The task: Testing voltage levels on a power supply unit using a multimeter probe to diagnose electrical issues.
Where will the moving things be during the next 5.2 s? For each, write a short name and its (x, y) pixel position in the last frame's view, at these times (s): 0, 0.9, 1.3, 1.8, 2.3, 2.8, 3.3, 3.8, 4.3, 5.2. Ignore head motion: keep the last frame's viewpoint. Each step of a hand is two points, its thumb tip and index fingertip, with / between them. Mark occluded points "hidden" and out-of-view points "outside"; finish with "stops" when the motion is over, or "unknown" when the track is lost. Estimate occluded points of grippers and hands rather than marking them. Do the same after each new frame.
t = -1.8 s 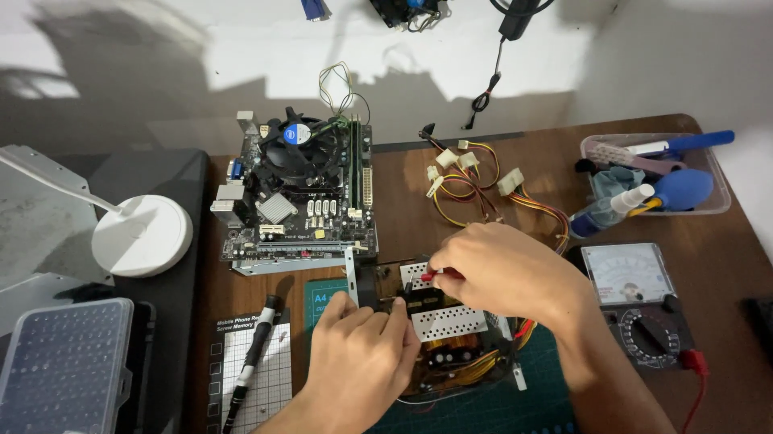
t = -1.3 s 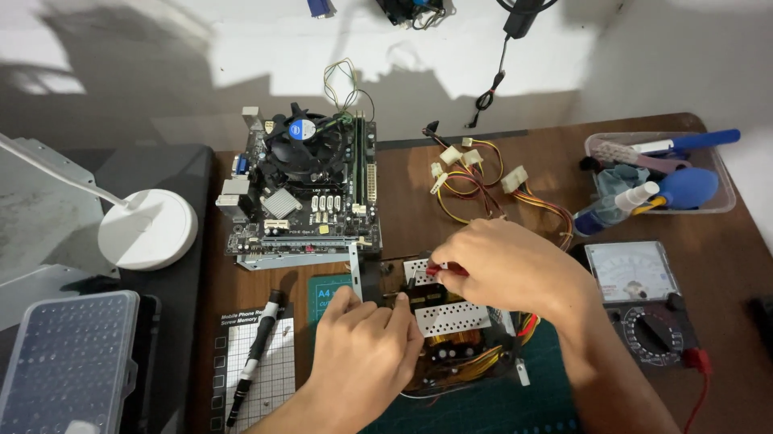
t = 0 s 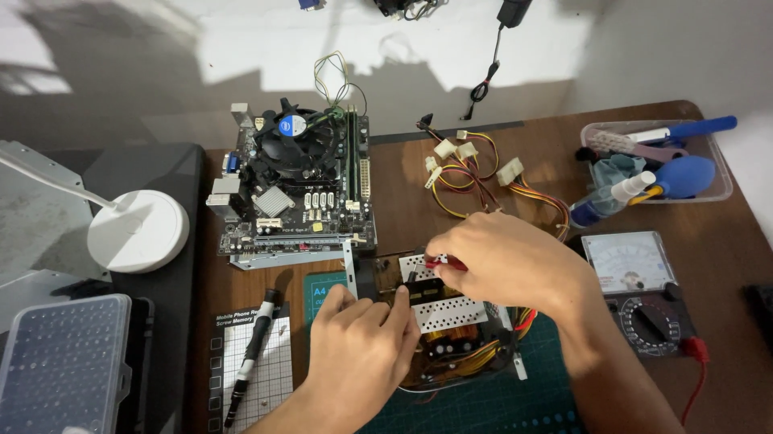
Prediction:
right hand: (442, 271)/(466, 277) (447, 271)/(464, 278) (444, 269)/(458, 271) (452, 269)/(464, 281) (451, 270)/(457, 277) (453, 268)/(451, 274) (460, 262)/(468, 279) (456, 263)/(464, 277) stops

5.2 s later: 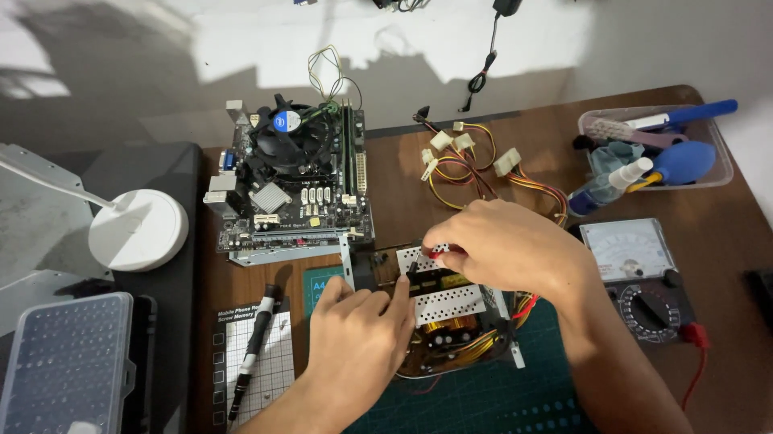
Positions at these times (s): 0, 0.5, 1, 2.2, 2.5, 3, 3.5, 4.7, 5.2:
right hand: (446, 256)/(453, 267) (438, 257)/(430, 254) (440, 258)/(440, 260) (439, 259)/(446, 261) (440, 259)/(452, 262) (437, 262)/(450, 265) (432, 261)/(442, 263) (436, 253)/(426, 253) (455, 261)/(449, 259)

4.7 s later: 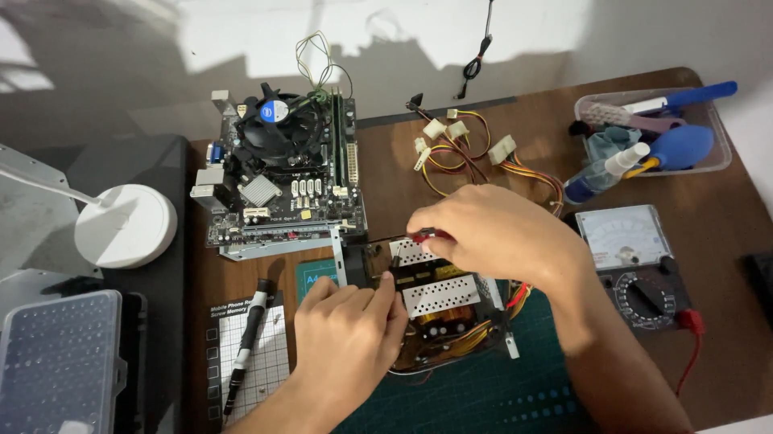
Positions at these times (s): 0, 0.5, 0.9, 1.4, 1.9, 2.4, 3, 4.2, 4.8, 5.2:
red multimeter probe: (430, 235) (448, 242) (452, 242) (447, 242) (446, 237) (443, 237) (454, 235) stops
black multimeter probe: (393, 266) (405, 267) (408, 271) (403, 268) (403, 263) (403, 263) (406, 265) (412, 260) stops
left hand: (393, 295)/(394, 283) (406, 300)/(403, 281) (406, 300)/(404, 285) (406, 297)/(401, 282) (406, 291)/(399, 277) (406, 291)/(399, 277) (408, 294)/(403, 278) (408, 291)/(408, 269) stops
right hand: (428, 244)/(419, 244) (448, 252)/(441, 249) (453, 252)/(446, 261) (459, 243)/(450, 261) (449, 241)/(444, 255) (447, 240)/(437, 248) (456, 241)/(446, 250) (458, 241)/(453, 255) (457, 241)/(449, 251) (454, 243)/(449, 250)

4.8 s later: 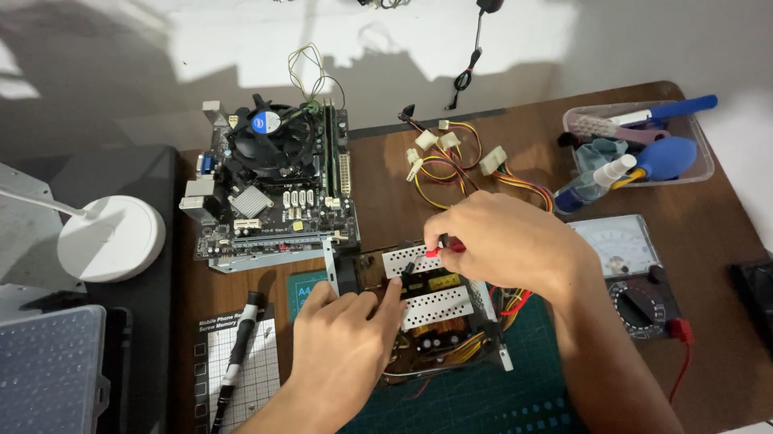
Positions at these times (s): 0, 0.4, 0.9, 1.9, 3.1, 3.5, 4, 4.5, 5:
right hand: (450, 253)/(441, 263) (446, 255)/(442, 262) (448, 253)/(439, 262) (443, 251)/(438, 258) (443, 248)/(441, 255) (448, 247)/(447, 256) (448, 249)/(442, 251) (450, 253)/(442, 256) (451, 243)/(443, 245)

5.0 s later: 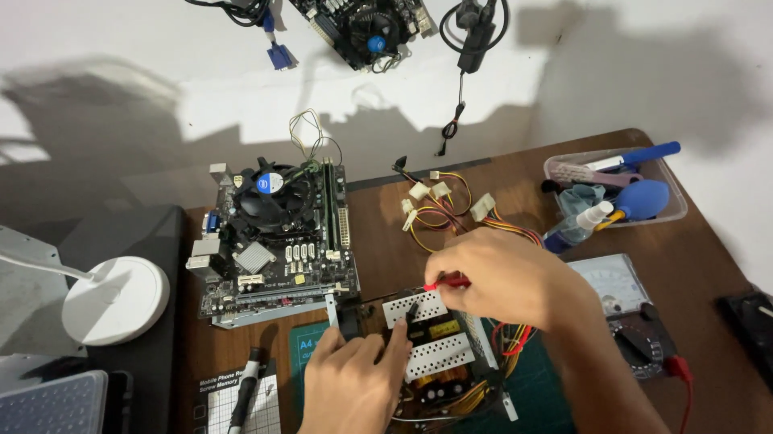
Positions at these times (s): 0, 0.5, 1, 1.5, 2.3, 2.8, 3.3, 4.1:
left hand: (406, 342)/(403, 326) (407, 344)/(402, 326) (404, 345)/(407, 327) (411, 345)/(410, 326) (408, 349)/(406, 326) (387, 334)/(410, 310) (402, 334)/(412, 316) (399, 335)/(410, 315)
right hand: (446, 291)/(439, 292) (447, 294)/(443, 299) (448, 296)/(444, 303) (456, 296)/(454, 302) (457, 291)/(454, 302) (460, 291)/(440, 298) (456, 295)/(472, 315) (456, 294)/(482, 297)

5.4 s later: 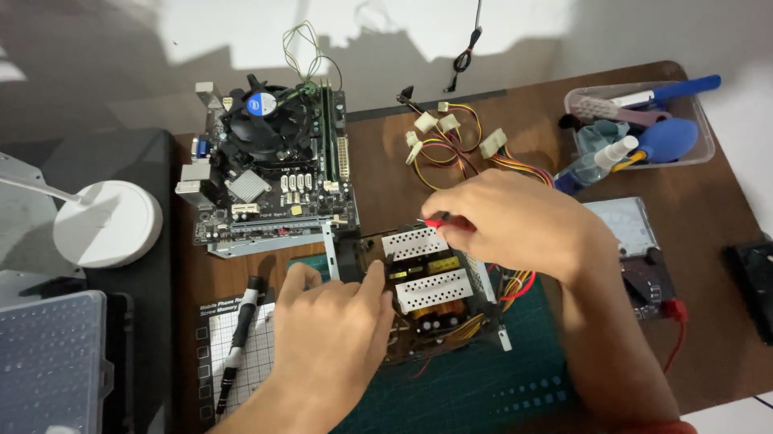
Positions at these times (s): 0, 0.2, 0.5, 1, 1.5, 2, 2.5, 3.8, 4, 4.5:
red multimeter probe: (447, 221) (441, 230) (439, 236) stops
black multimeter probe: (385, 262) (381, 266) (386, 268) (383, 259) (382, 252) (390, 258) (401, 261) (402, 255) stops
left hand: (382, 291)/(377, 272) (377, 299)/(373, 282) (370, 292)/(360, 323) (381, 291)/(360, 304) (391, 293)/(375, 257) (389, 293)/(383, 259) (388, 285)/(400, 265) (392, 287)/(404, 260) stops
right hand: (447, 228)/(431, 230) (445, 231)/(433, 247) (446, 234)/(451, 254) (448, 232)/(428, 242) (447, 233)/(427, 244) (449, 233)/(459, 249) (444, 237)/(451, 254) (440, 235)/(446, 253) (445, 235)/(464, 245) (442, 232)/(446, 254)

